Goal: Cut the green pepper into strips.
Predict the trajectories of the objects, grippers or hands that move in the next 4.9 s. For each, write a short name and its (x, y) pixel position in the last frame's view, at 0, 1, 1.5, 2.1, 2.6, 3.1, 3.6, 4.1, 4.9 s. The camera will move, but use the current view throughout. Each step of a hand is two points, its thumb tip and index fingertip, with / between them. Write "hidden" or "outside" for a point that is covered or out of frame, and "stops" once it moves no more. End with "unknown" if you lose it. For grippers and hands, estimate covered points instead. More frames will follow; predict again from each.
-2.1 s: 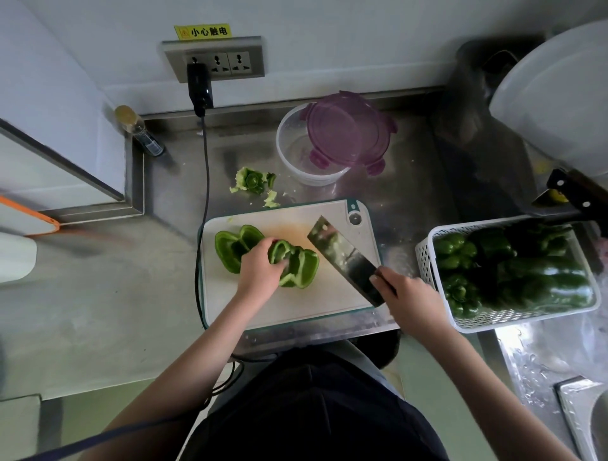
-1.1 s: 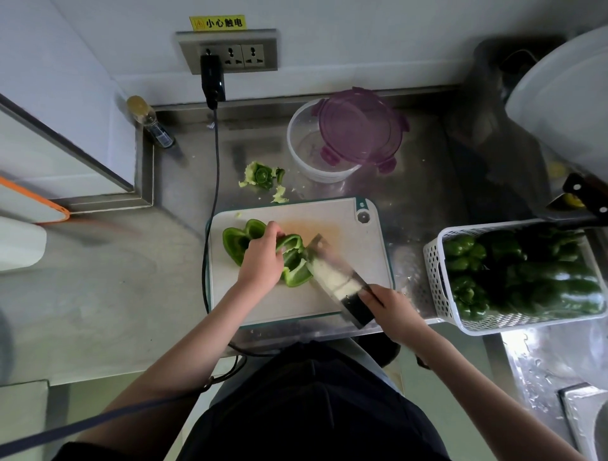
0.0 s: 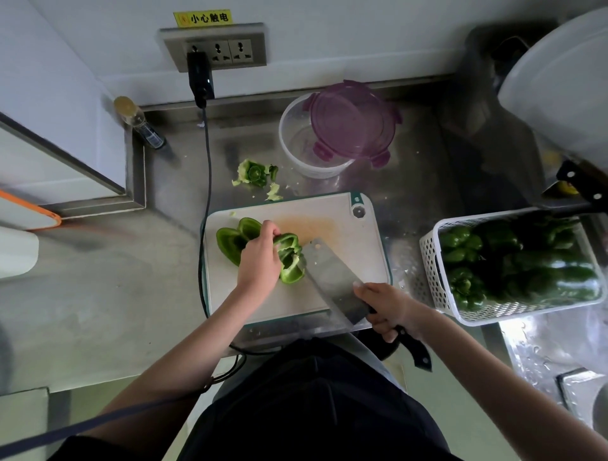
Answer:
cleaver with black handle: (342, 287) (369, 266) (333, 239) stops
left hand: (273, 243)/(275, 232) (270, 250)/(266, 239) (267, 263)/(260, 233) (273, 269)/(269, 246) (278, 272)/(280, 240) (280, 272)/(282, 240) (279, 270)/(282, 237) (273, 276)/(279, 240) (275, 253)/(271, 235)
right hand: (352, 283)/(362, 306) (379, 272)/(381, 292) (337, 237)/(355, 231) (301, 267)/(302, 263) (291, 263)/(304, 268) (301, 275)/(310, 268) (314, 255)/(328, 266) (300, 249)/(294, 248) (333, 269)/(369, 252)

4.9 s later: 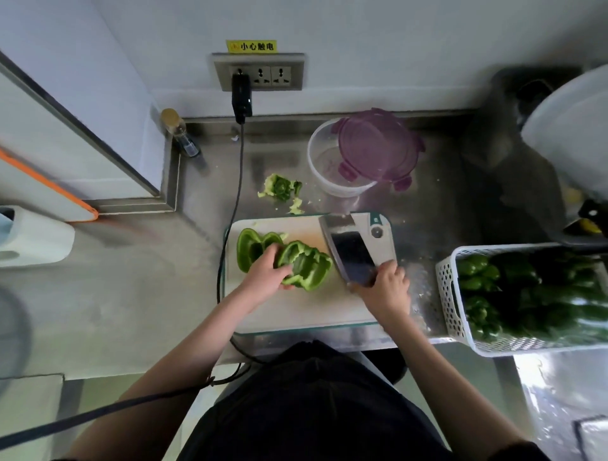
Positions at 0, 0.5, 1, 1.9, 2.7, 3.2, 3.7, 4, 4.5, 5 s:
cleaver with black handle: (353, 257) (373, 263) (342, 295) (338, 304) (344, 275) (344, 276) (348, 280) (344, 278) (338, 282) (355, 256)
left hand: (294, 264)/(290, 247) (294, 265)/(290, 244) (291, 261)/(285, 245) (290, 256)/(286, 241) (285, 255)/(285, 248) (288, 253)/(288, 249) (282, 252)/(285, 250) (283, 250)/(283, 244) (281, 251)/(283, 246) (287, 259)/(288, 244)
right hand: (348, 286)/(385, 273) (376, 282)/(379, 284) (359, 294)/(370, 316) (348, 299)/(361, 324) (360, 279)/(374, 289) (364, 295)/(381, 302) (359, 272)/(377, 293) (359, 272)/(379, 292) (350, 275)/(374, 293) (374, 254)/(374, 270)

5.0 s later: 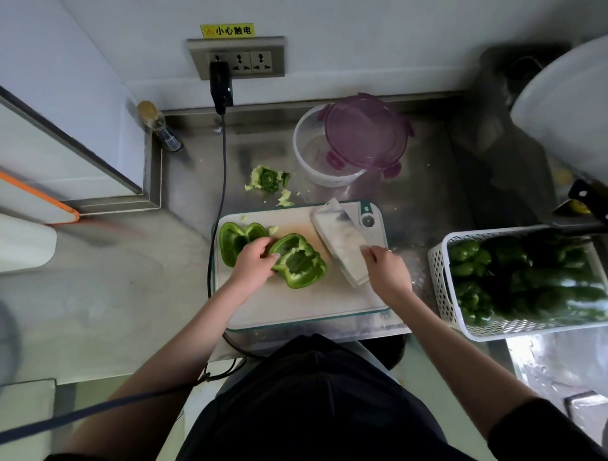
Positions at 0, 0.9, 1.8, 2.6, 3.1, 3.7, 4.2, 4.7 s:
cleaver with black handle: (346, 247) (336, 237) (336, 237) (336, 237) (339, 245) (343, 251) (355, 251) (358, 251)
green pepper half: (298, 260) (293, 261) (295, 260) (301, 258) (297, 263) (307, 268) (299, 276) (312, 261)
left hand: (277, 253)/(278, 237) (275, 250)/(282, 245) (283, 262)/(287, 250) (292, 259)/(286, 262) (277, 253)/(277, 271) (307, 265)/(299, 304) (311, 302)/(288, 250) (322, 280)/(300, 236)
right hand: (365, 244)/(366, 260) (306, 247)/(302, 251) (305, 239)/(312, 267) (306, 279)/(305, 286) (345, 256)/(374, 238) (349, 263)/(353, 264) (359, 259)/(363, 272) (358, 267)/(359, 278)

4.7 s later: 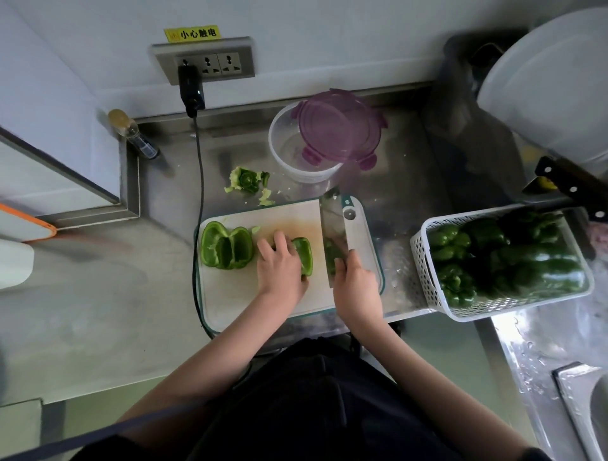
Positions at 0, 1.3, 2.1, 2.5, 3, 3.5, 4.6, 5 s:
cleaver with black handle: (335, 241) (315, 241) (306, 238) (306, 236) (331, 240) (308, 238) (312, 228) (304, 241)
green pepper half: (295, 258) (304, 260) (300, 260) (300, 258) (287, 268) (290, 266) (286, 268) (285, 265)
left hand: (308, 275)/(282, 233) (313, 278)/(297, 247) (311, 286)/(294, 248) (311, 283)/(296, 247) (289, 278)/(283, 251) (297, 265)/(287, 246) (290, 269)/(281, 247) (291, 261)/(274, 251)
right hand: (340, 259)/(343, 269) (326, 273)/(329, 276) (327, 286)/(322, 264) (322, 282)/(319, 261) (338, 261)/(343, 267) (316, 261)/(318, 259) (322, 254)/(321, 252) (311, 262)/(314, 260)

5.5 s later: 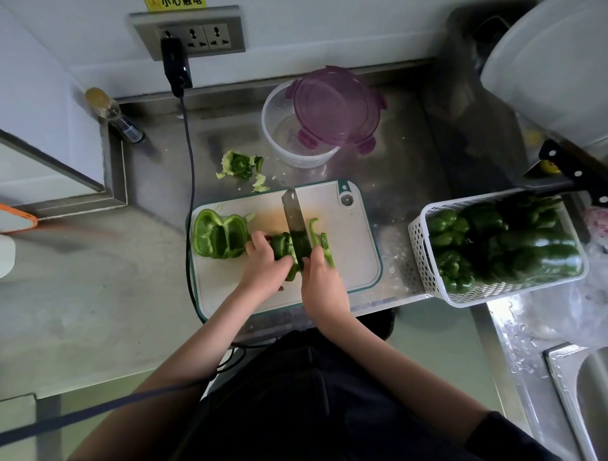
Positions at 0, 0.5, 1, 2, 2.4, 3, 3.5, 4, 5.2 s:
cleaver with black handle: (298, 232) (292, 231) (292, 214) (300, 229) (295, 230) (290, 230) (289, 230) (291, 230) (343, 231)
left hand: (289, 254)/(275, 239) (285, 250)/(273, 240) (271, 262)/(261, 248) (284, 251)/(274, 241) (276, 252)/(275, 241) (277, 257)/(277, 248) (275, 259)/(275, 250) (268, 256)/(261, 244) (268, 261)/(262, 251)
right hand: (307, 258)/(309, 261) (309, 274)/(303, 264) (303, 237)/(305, 233) (310, 250)/(312, 248) (304, 261)/(306, 258) (307, 272)/(302, 266) (307, 268)/(303, 252) (312, 274)/(305, 260) (351, 250)/(353, 262)

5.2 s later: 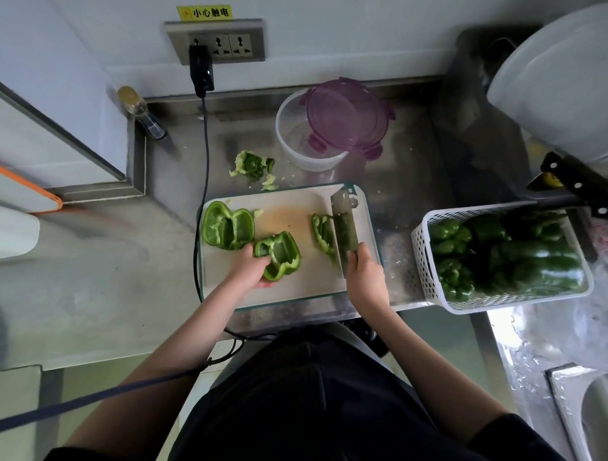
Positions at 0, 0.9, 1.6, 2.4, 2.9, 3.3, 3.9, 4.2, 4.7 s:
cleaver with black handle: (346, 232) (297, 234) (284, 234) (292, 222) (298, 231) (293, 229) (283, 228) (298, 214) (299, 233)
left hand: (271, 256)/(267, 247) (271, 245)/(266, 236) (271, 249)/(265, 243) (272, 246)/(270, 243) (275, 246)/(271, 244) (276, 247)/(272, 247) (274, 249)/(272, 239) (270, 248)/(259, 233) (276, 243)/(273, 238)
right hand: (353, 251)/(354, 263) (305, 257)/(307, 261) (301, 275)/(297, 269) (302, 244)/(305, 256) (305, 250)/(305, 263) (301, 250)/(302, 265) (292, 256)/(294, 260) (306, 230)/(308, 241) (305, 252)/(305, 263)

